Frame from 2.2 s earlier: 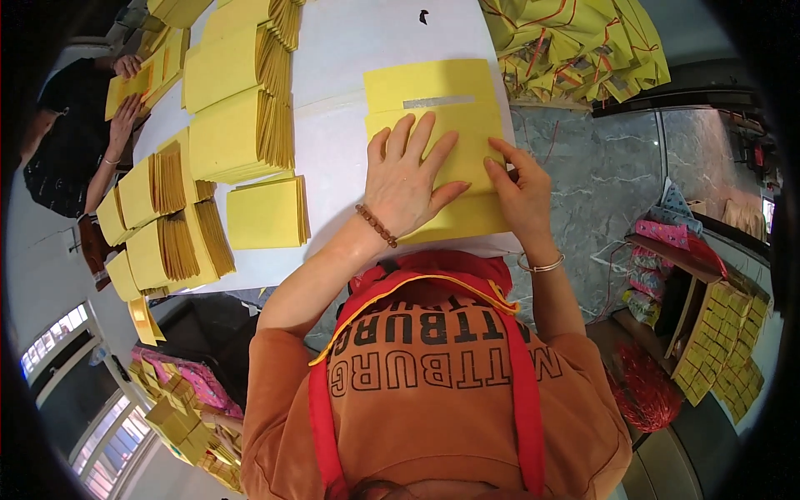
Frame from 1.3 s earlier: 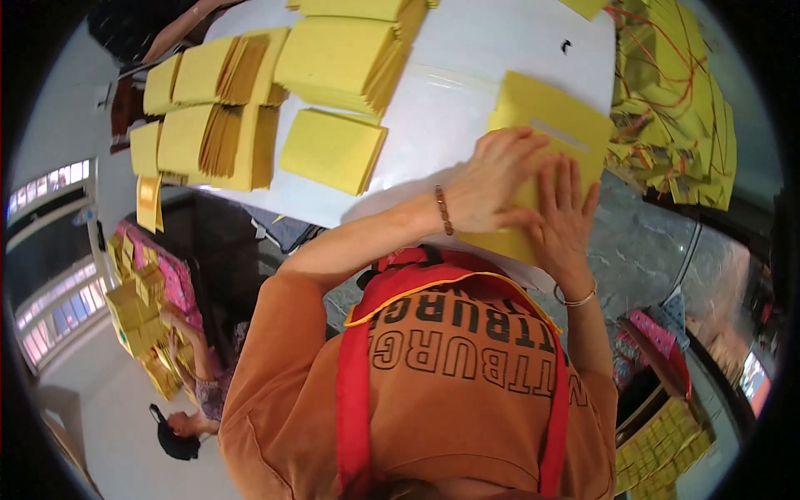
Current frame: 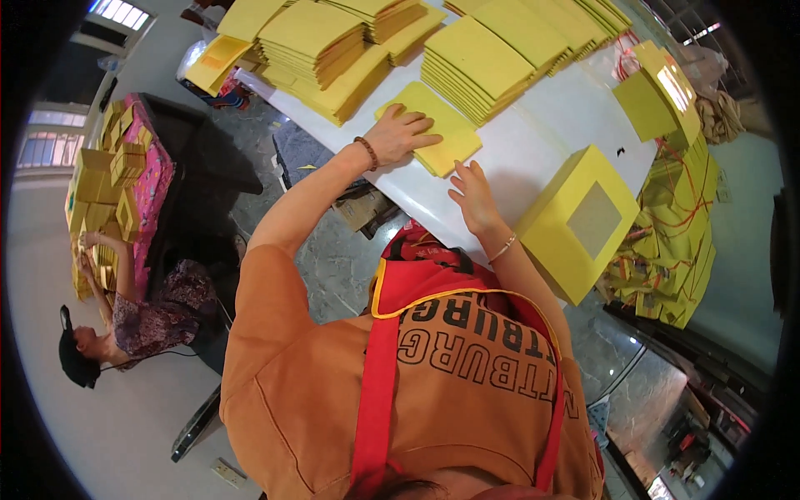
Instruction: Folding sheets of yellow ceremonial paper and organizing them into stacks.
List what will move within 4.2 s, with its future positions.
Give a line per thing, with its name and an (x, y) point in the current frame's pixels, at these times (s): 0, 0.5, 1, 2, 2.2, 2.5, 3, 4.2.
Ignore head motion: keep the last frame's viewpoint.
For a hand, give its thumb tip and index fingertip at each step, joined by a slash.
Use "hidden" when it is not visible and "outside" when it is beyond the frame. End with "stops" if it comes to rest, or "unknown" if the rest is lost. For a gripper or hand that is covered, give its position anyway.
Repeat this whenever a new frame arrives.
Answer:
small stack of folded yellow paper: (434, 132) (437, 130) (433, 138) (434, 135) (425, 125) (438, 117) (432, 114) (429, 116)
left hand: (414, 146)/(437, 139) (431, 133)/(400, 95) (419, 134)/(415, 111) (398, 129)/(386, 116) (398, 121)/(377, 105) (414, 115)/(400, 93) (416, 112)/(410, 96) (458, 129)/(451, 108)
right hand: (454, 165)/(457, 161) (451, 162)/(464, 144) (466, 168)/(490, 150) (450, 153)/(454, 142) (440, 142)/(443, 137) (438, 155)/(456, 136) (442, 154)/(458, 132) (599, 228)/(601, 206)

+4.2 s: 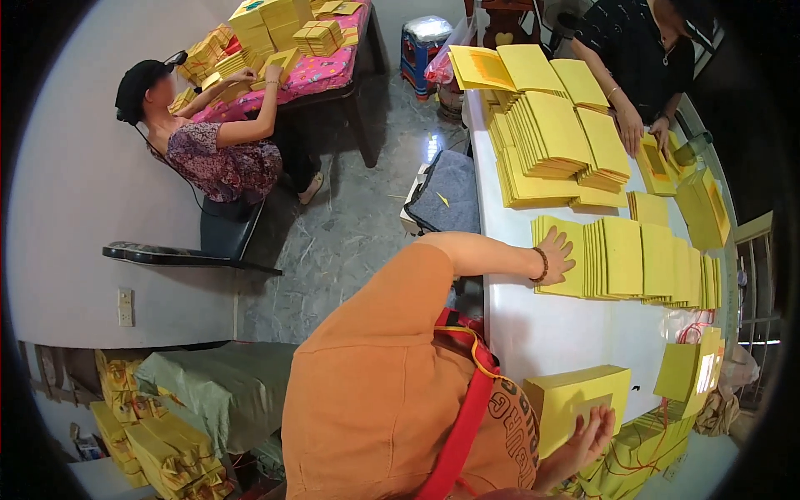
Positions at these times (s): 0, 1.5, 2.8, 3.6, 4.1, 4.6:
small stack of folded yellow paper: (559, 256) (572, 272) stops
left hand: (563, 281)/(571, 262) (570, 373)/(585, 350) (589, 420)/(583, 417) (591, 414)/(582, 415) stops
right hand: (598, 418)/(608, 406) (560, 435)/(569, 436) (554, 421)/(585, 431) (579, 450)/(590, 448) (584, 456)/(595, 444) (590, 436)/(595, 429)

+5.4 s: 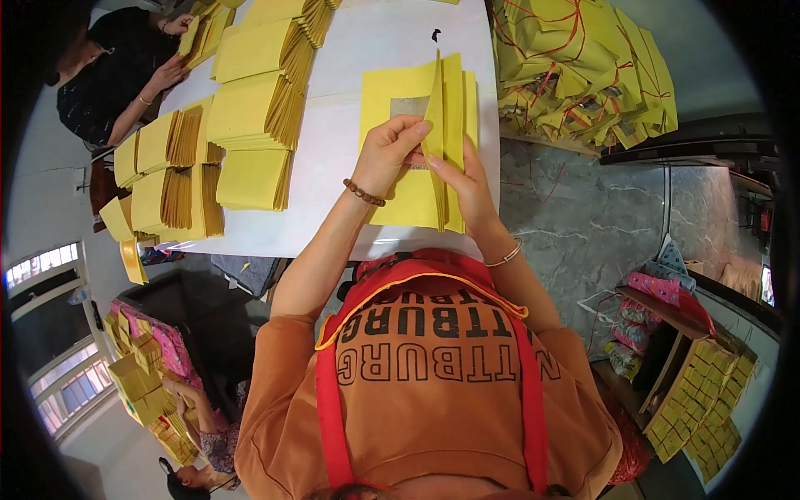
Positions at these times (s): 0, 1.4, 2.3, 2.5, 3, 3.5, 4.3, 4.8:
left hand: (423, 123)/(430, 125) (433, 135)/(435, 119) (426, 130)/(420, 104) (438, 141)/(435, 114) (441, 145)/(434, 115) (424, 134)/(424, 109) (434, 135)/(429, 121) (444, 143)/(435, 117)
right hand: (432, 158)/(436, 125) (406, 182)/(435, 119) (418, 175)/(440, 118) (410, 181)/(442, 122) (411, 179)/(444, 118) (413, 181)/(440, 118) stops

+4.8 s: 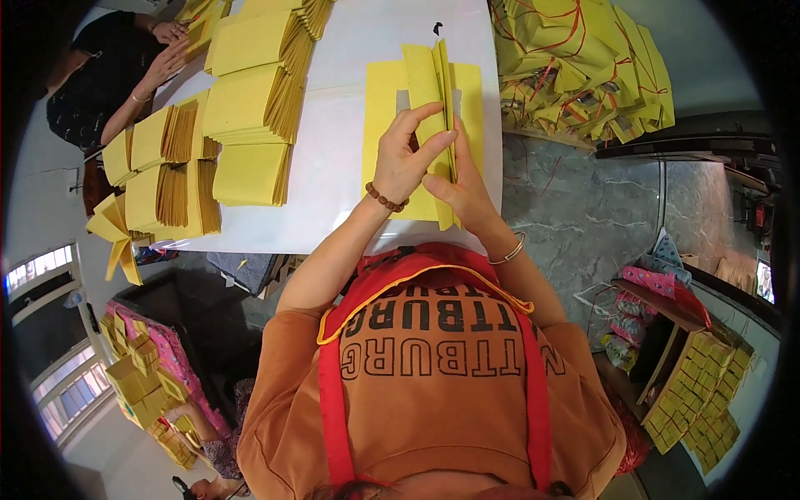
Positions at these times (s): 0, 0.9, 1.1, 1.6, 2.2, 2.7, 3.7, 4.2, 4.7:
left hand: (450, 136)/(440, 109) (446, 135)/(438, 108) (434, 118)/(422, 91) (448, 133)/(438, 105) (431, 130)/(432, 121) (451, 135)/(440, 110) (435, 129)/(430, 133) (436, 131)/(432, 124) (436, 122)/(434, 113)
right hand: (416, 179)/(453, 116) (416, 177)/(452, 118) (417, 178)/(449, 118) (415, 179)/(453, 117) (421, 176)/(452, 118) (413, 181)/(452, 118) (468, 135)/(445, 128) (460, 141)/(444, 128) (417, 171)/(444, 117)

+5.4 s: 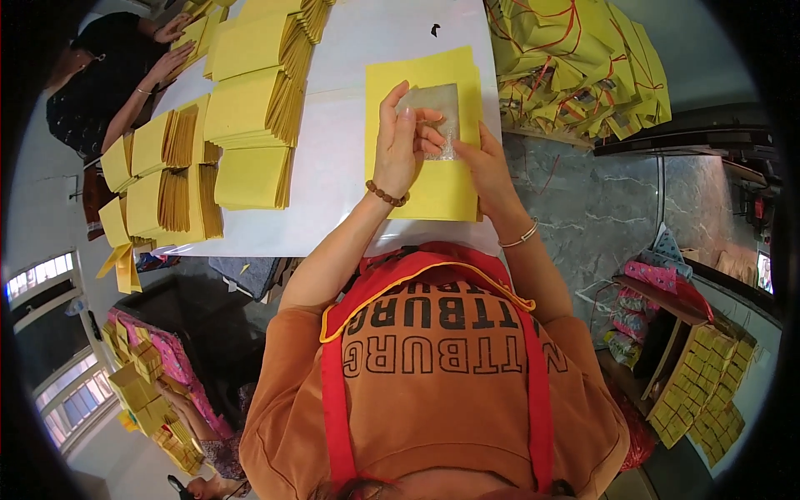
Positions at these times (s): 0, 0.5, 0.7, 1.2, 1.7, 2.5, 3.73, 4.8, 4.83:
batch of yellow sheets with silver squares: (428, 135) (418, 133) (428, 133) (432, 161) (431, 179) (425, 152) (421, 151) (430, 171) (430, 172)
left hand: (410, 106)/(409, 85) (359, 123)/(338, 99) (379, 137)/(352, 94) (392, 182)/(403, 157) (394, 210)/(396, 191) (387, 177)/(357, 133) (446, 220)/(451, 174) (431, 187)/(440, 161) (433, 184)/(441, 157)
right hand: (450, 138)/(446, 116) (467, 139)/(459, 122) (470, 139)/(461, 122) (479, 159)/(467, 140) (480, 202)/(471, 186) (474, 177)/(474, 154) (435, 190)/(438, 146) (473, 167)/(464, 132) (481, 161)/(475, 127)

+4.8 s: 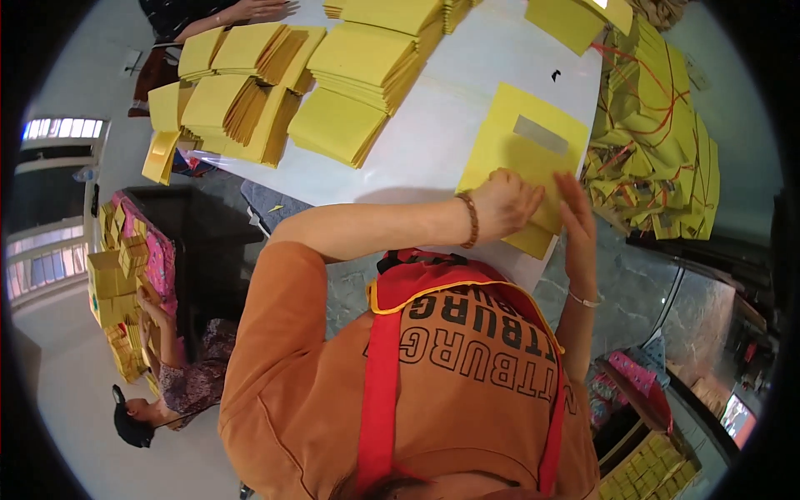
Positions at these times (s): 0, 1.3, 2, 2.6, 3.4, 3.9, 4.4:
batch of yellow sheets with silver squares: (515, 196) (338, 123) (347, 119) stops
left hand: (509, 208)/(525, 188) (310, 156)/(343, 123) (536, 175)/(551, 167) (556, 175)/(548, 170) (538, 162)/(535, 162) (543, 163)/(542, 160) (543, 167)/(544, 161)
right hand: (561, 207)/(564, 175) (560, 228)/(567, 212) (548, 226)/(558, 210) (525, 218)/(545, 193) (563, 186)/(560, 170) (533, 186)/(551, 159) (537, 193)/(549, 162)

